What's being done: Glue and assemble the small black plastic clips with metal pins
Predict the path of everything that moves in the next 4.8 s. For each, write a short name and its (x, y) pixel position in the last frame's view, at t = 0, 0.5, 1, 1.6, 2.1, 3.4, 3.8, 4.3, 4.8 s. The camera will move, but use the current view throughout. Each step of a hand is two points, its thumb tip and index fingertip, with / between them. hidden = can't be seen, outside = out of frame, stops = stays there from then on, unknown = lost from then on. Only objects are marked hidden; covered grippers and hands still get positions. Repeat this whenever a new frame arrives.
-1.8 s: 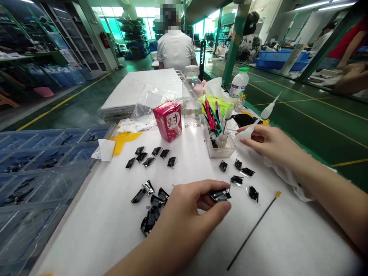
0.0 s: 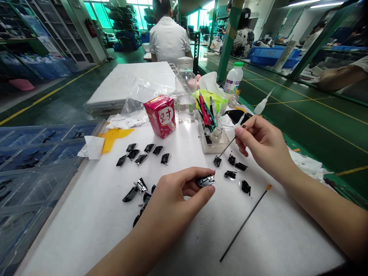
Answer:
black plastic clip shell: (205, 181) (205, 182) (204, 180) (204, 178) (203, 178) (212, 185) (215, 184) (220, 183) (227, 186)
thin metal applicator stick: (229, 145) (246, 121) (218, 125) stops
small black clip insert with pin: (217, 161) (217, 161) (217, 161) (217, 161) (215, 158) (217, 186) (216, 184) (220, 183) (226, 185)
left hand: (216, 184)/(214, 176) (216, 186)/(214, 177) (216, 185)/(213, 175) (216, 184)/(213, 174) (215, 182)/(211, 174) (203, 190)/(216, 180) (210, 191)/(222, 182) (219, 189)/(231, 184) (219, 195)/(232, 184)
right hand: (234, 127)/(239, 136) (261, 112)/(275, 120) (230, 144)/(230, 141) (223, 163)/(215, 164) (225, 161)/(221, 165) (242, 185)/(219, 190) (235, 178)/(222, 183) (238, 183)/(225, 187) unknown

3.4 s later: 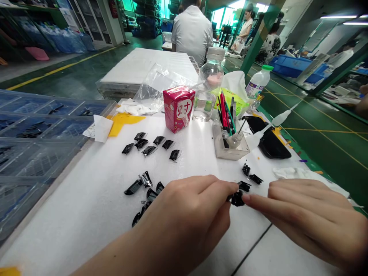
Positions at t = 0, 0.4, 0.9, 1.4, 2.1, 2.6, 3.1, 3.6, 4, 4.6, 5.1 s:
black plastic clip shell: (232, 196) (236, 196) (246, 197) (258, 204) (261, 207) (263, 210) (249, 204) (245, 203) (242, 203) (246, 219) (243, 220)
small black clip insert with pin: (239, 199) (241, 198) (250, 199) (261, 204) (255, 209) (258, 212) hidden hidden hidden hidden hidden
left hand: (220, 199)/(236, 191) (230, 203)/(246, 195) (246, 204)/(263, 202) (246, 213)/(266, 203) (251, 214)/(260, 207) (257, 220)/(264, 207) (243, 208)/(252, 206) (239, 206)/(246, 214) (243, 207)/(249, 213) (258, 217)/(250, 226) (260, 217)/(248, 225)
right hand: (268, 204)/(240, 203) (263, 194)/(247, 197) (265, 201)/(255, 205) unknown

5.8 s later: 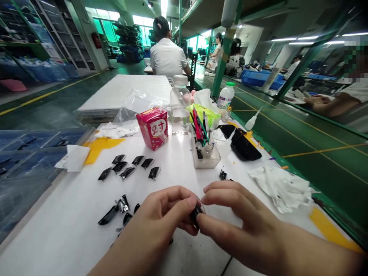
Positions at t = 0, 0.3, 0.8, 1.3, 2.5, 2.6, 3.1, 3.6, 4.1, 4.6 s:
black plastic clip shell: (196, 214) (182, 192) (189, 195) (203, 213) (208, 216) (208, 216) (210, 213) (206, 208) (206, 208) (209, 211)
black rod with yellow tip: (227, 266) (227, 266) (222, 262) (220, 217) hidden hidden hidden hidden (223, 204) hidden
left hand: (204, 194)/(203, 215) (182, 179)/(187, 189) (205, 200)/(198, 188) (225, 240)/(215, 215) (221, 223)/(216, 231) (221, 225)/(216, 233) (217, 223)/(218, 235) (216, 218)/(229, 227) (219, 226)/(230, 215) (213, 222)/(224, 232)
right hand: (215, 223)/(197, 224) outside/(220, 271) (227, 261)/(224, 268) (222, 220)/(212, 222) (223, 211)/(212, 204) (223, 211)/(214, 205) (211, 228)/(204, 207) (223, 208)/(210, 200) (223, 205)/(217, 214) (221, 208)/(213, 211)

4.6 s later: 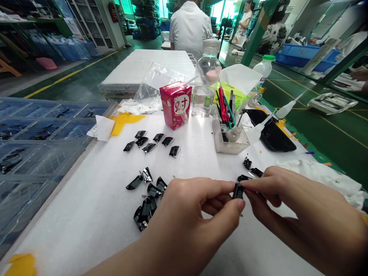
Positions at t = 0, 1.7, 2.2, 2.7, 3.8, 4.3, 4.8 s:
black plastic clip shell: (237, 192) (227, 189) (195, 155) (127, 150) (130, 154) stops
black plastic clip shell: hidden hidden hidden (174, 191) (174, 191) (174, 191) (188, 192)
left hand: (241, 203)/(253, 215) (229, 185)/(225, 188) (195, 147)/(191, 159) (121, 147)/(122, 153) (154, 176)/(155, 173) (196, 170)/(210, 168) (226, 176)/(228, 175)

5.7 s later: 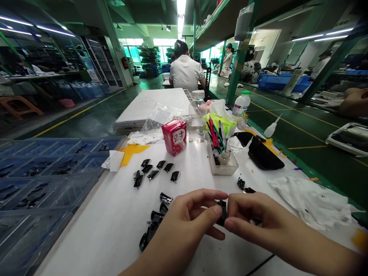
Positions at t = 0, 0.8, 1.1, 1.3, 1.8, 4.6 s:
white squeeze glue bottle: (242, 156) (267, 152) (297, 188) (292, 199) (295, 203) (292, 146)
black plastic clip shell: (221, 212) (229, 213) (230, 217) (231, 219) (232, 221) (228, 216)
left hand: (226, 205)/(229, 200) (233, 210)/(231, 205) (238, 226)/(238, 210) (238, 228)/(240, 213) (237, 232)/(240, 217) (231, 224)/(232, 215)
right hand: (219, 213)/(238, 229) (262, 150)/(264, 144) (280, 181)/(270, 191) (280, 197)/(260, 213) (276, 194)/(256, 213) (268, 145)/(261, 134)

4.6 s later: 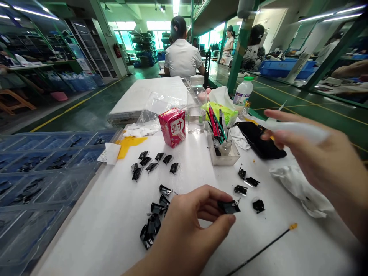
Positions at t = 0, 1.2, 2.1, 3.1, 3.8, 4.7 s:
white squeeze glue bottle: (299, 133) (248, 147) stops
thin metal applicator stick: (228, 135) (262, 146) (249, 163) (263, 137) (227, 136) (227, 136)
black plastic clip shell: (229, 207) (219, 193) (216, 189) (216, 191) (215, 189) (213, 183)
small black clip insert with pin: (240, 190) (240, 190) (240, 190) (240, 190) (240, 189) (231, 186)
left hand: (232, 215)/(233, 206) (226, 201)/(224, 193) (222, 193)/(220, 188) (222, 194)/(219, 190) (223, 194)/(220, 188) (219, 190)/(218, 181)
right hand: (273, 133)/(265, 122) (275, 128)/(296, 136) (243, 150)/(262, 158) (282, 125)/(294, 137) (245, 190)/(240, 190) (247, 190)/(240, 194)

